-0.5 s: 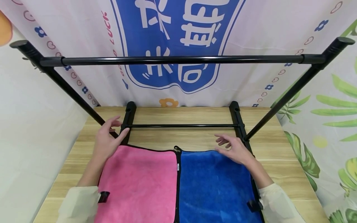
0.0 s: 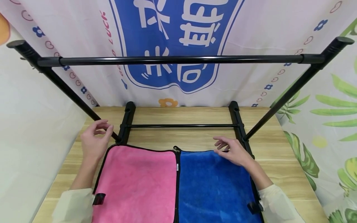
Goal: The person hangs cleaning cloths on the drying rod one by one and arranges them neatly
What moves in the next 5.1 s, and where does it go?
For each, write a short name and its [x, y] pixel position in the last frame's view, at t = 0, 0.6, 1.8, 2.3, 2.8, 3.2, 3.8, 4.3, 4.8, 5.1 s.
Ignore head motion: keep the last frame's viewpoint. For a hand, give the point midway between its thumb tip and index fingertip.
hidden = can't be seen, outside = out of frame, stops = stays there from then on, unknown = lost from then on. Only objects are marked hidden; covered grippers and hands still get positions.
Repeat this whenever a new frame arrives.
blue cleaning cloth with black trim: [218, 191] [218, 191] [218, 191] [218, 191] [218, 191] [216, 191] [216, 190] [214, 187] [211, 182] [208, 176]
left hand: [106, 124] [92, 121] [91, 110] stops
right hand: [209, 145] [208, 150] [203, 169] [202, 172] [202, 172] [201, 172] [201, 167] [201, 162] [201, 156] [199, 153]

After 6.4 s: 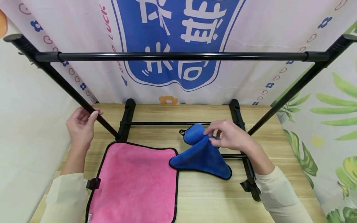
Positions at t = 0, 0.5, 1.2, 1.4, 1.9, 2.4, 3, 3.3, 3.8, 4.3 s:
blue cleaning cloth with black trim: [202, 154] [203, 146] [204, 135] [206, 133] [209, 126] [215, 121] [223, 111] [224, 108] [228, 105] [229, 103]
right hand: [203, 138] [204, 129] [207, 117] [209, 113] [219, 101] [227, 94] [240, 78] [242, 72] [247, 68] [249, 66]

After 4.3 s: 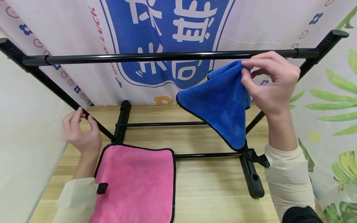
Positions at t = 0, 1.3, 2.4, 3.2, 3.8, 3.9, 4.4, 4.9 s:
blue cleaning cloth with black trim: [220, 103] [224, 99] [223, 101] [218, 104] [215, 105] [218, 109] [213, 111] [225, 111]
left hand: [80, 111] [176, 95] [195, 76] [213, 66] [217, 65] [218, 67] [216, 68] [213, 66]
right hand: [239, 65] [244, 57] [248, 63] [226, 77] [224, 77] [225, 77] [231, 74] [237, 75]

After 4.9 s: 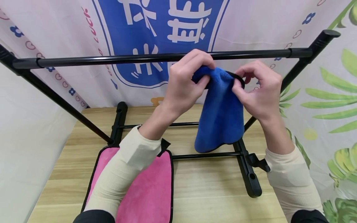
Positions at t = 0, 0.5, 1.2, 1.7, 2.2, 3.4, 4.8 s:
blue cleaning cloth with black trim: [220, 111] [215, 100] [211, 99] [209, 94] [211, 96] [215, 86] [216, 80]
left hand: [208, 66] [201, 60] [191, 52] [183, 48] [182, 52] [169, 42] [160, 46]
right hand: [232, 75] [244, 74] [245, 80] [253, 82] [263, 77] [291, 51] [283, 36]

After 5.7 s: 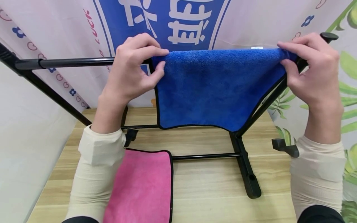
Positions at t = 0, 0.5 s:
right hand: [276, 51] [284, 41]

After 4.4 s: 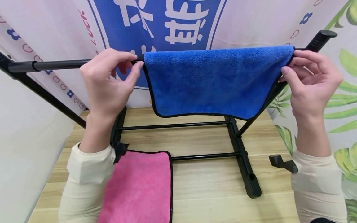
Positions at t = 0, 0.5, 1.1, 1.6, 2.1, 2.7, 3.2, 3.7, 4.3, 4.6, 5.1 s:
blue cleaning cloth with black trim: [214, 79] [214, 79] [220, 81] [226, 79] [226, 78] [226, 79] [231, 79] stops
left hand: [134, 59] [142, 65] [144, 59] [153, 57] [154, 64] [153, 64] [162, 64] [160, 66] [169, 65] [169, 65] [161, 66]
right hand: [284, 61] [282, 61] [302, 51] [308, 53] [301, 59] [299, 56] [305, 53] [297, 59] [294, 58] [295, 58] [302, 57]

